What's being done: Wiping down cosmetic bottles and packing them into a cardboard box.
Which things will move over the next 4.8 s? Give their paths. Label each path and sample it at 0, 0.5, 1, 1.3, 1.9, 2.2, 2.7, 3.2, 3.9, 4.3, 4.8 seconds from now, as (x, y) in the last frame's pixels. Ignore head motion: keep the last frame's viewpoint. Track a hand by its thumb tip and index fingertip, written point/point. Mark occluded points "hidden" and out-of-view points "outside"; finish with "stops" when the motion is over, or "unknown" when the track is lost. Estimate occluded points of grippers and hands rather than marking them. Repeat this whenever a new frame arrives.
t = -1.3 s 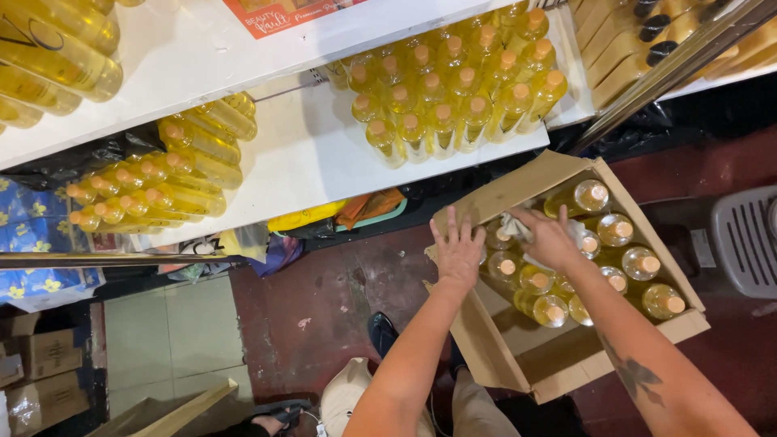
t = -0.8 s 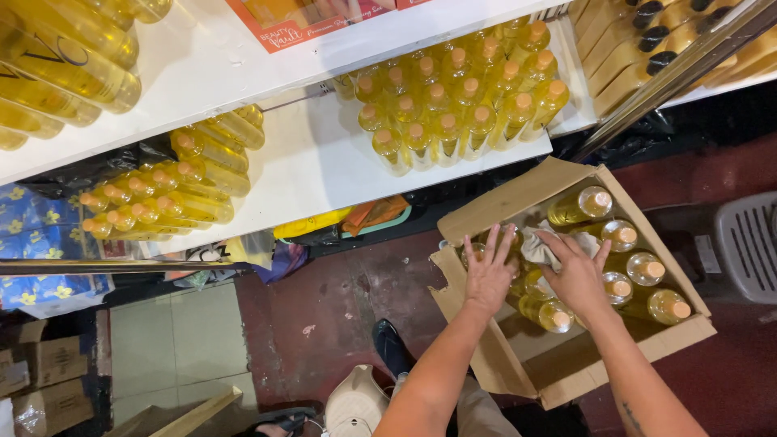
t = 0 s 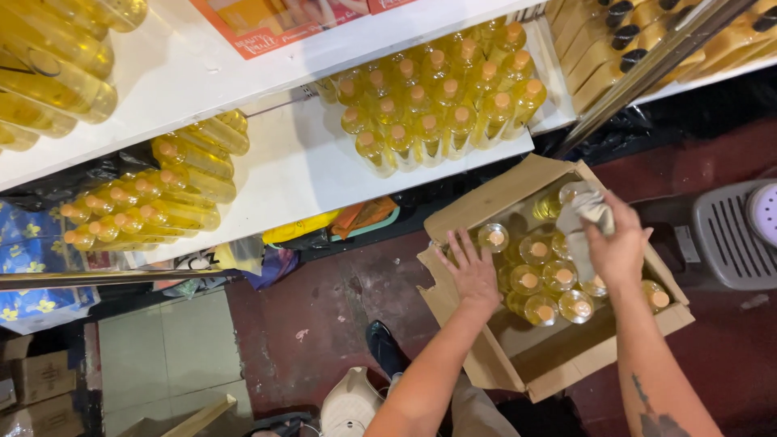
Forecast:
white wiping cloth: (583, 222) (568, 221) (561, 216) (552, 213) (521, 200) (412, 194) (296, 214) (333, 290) (317, 227) (367, 243) (290, 202)
clear bottle of yellow liquid with peach cap: (532, 249) (530, 242) (528, 236) (530, 220) (472, 253) (391, 258) (357, 257) (347, 222) (357, 213) (325, 223) (340, 237)
left hand: (481, 283)/(479, 250) (497, 251)/(505, 232) (505, 249)/(513, 220) (511, 244)/(518, 209) (447, 216)/(487, 222) (363, 242)/(408, 239) (326, 230)/(372, 219) (327, 215)/(379, 213) (340, 211)/(374, 194) (294, 213)/(353, 205) (304, 211)/(348, 195)
right hand: (580, 222)/(594, 194) (545, 257)/(527, 222) (539, 268)/(524, 226) (559, 249)/(545, 196) (480, 221)/(475, 162) (397, 194)/(376, 131) (308, 245)/(292, 206) (348, 313)/(333, 275) (336, 285)/(317, 248) (378, 244)/(376, 222) (304, 231)/(290, 198)

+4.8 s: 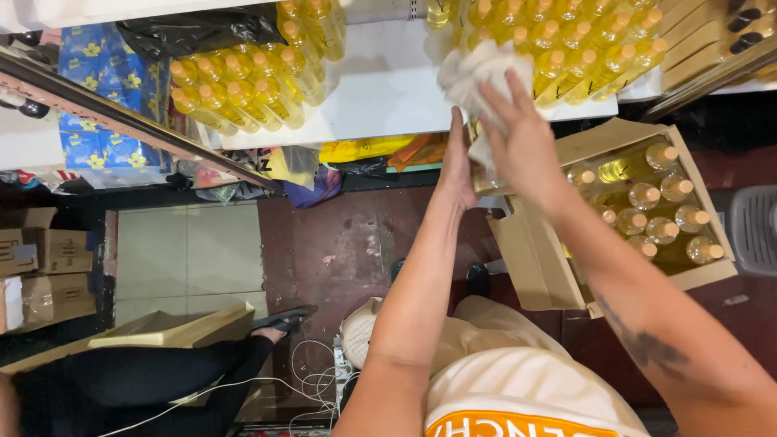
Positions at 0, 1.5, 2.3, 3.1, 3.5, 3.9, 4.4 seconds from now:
white wiping cloth: (482, 87) (475, 179) (466, 155) (729, 142) (722, 168) (679, 162) (605, 176)
clear bottle of yellow liquid with peach cap: (486, 143) (456, 124) (457, 125) (653, 162) (673, 176) (651, 172) (598, 193)
left hand: (457, 111)/(487, 111) (443, 135)/(471, 116) (436, 133)/(478, 122) (636, 200)/(634, 143) (659, 208)/(670, 157) (592, 207)/(605, 168) (564, 213)/(576, 187)
right hand: (485, 119)/(481, 84) (506, 218)/(492, 187) (476, 217)/(462, 171) (677, 164)/(712, 116) (687, 192)/(714, 146) (661, 188)/(674, 148) (595, 197)/(600, 166)

